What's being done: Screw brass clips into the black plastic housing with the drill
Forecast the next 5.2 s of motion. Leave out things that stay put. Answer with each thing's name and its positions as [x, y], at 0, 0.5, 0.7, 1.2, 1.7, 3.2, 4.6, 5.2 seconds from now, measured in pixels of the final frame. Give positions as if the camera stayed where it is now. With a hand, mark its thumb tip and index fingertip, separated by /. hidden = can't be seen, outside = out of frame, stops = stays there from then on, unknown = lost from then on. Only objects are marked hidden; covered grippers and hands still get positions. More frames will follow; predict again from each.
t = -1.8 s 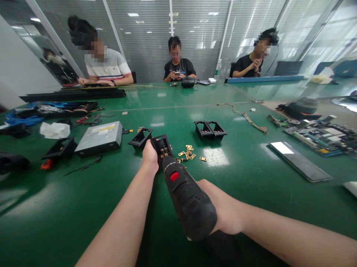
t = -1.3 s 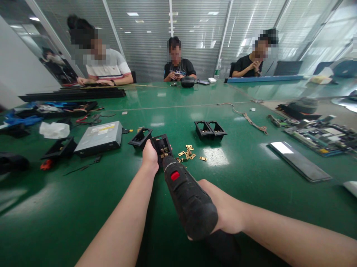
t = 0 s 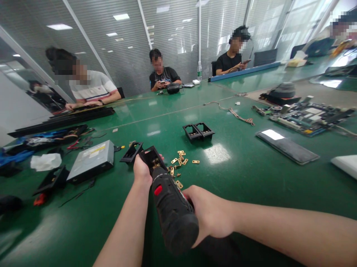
black cordless drill with red switch: [172, 210] [173, 210] [176, 208] [188, 196] [184, 201] [183, 200] [181, 204] [180, 205]
left hand: [145, 152]/[154, 151] [145, 152]/[154, 151] [144, 153]/[153, 151] [145, 154]/[153, 153] [145, 154]/[153, 153] [138, 152]/[152, 153] [156, 152]/[151, 155] [150, 148]/[152, 154]
right hand: outside/[176, 232] outside/[176, 234] outside/[181, 235] [189, 252]/[179, 226] [173, 234]/[173, 212] [174, 240]/[177, 221] [178, 253]/[174, 219] [177, 255]/[175, 222]

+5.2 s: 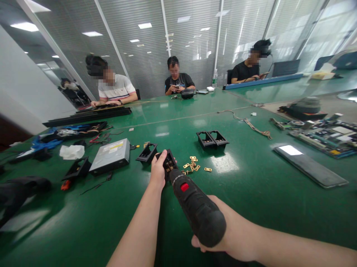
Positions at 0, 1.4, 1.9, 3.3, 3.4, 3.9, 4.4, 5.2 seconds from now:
left hand: [167, 150]/[167, 155] [169, 149]/[168, 154] [168, 149]/[168, 154] [154, 150]/[168, 154] stops

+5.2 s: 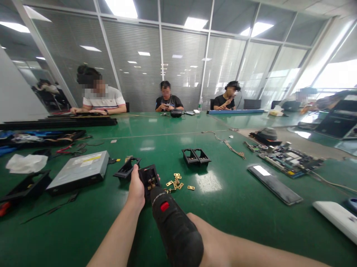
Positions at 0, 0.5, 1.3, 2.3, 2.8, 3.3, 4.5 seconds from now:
right hand: outside/[174, 266] outside/[173, 264] outside/[174, 265] outside outside outside/[174, 265] outside

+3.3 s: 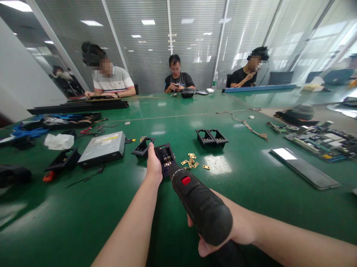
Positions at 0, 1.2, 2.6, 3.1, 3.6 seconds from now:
right hand: outside/[195, 231] outside/[200, 238] stops

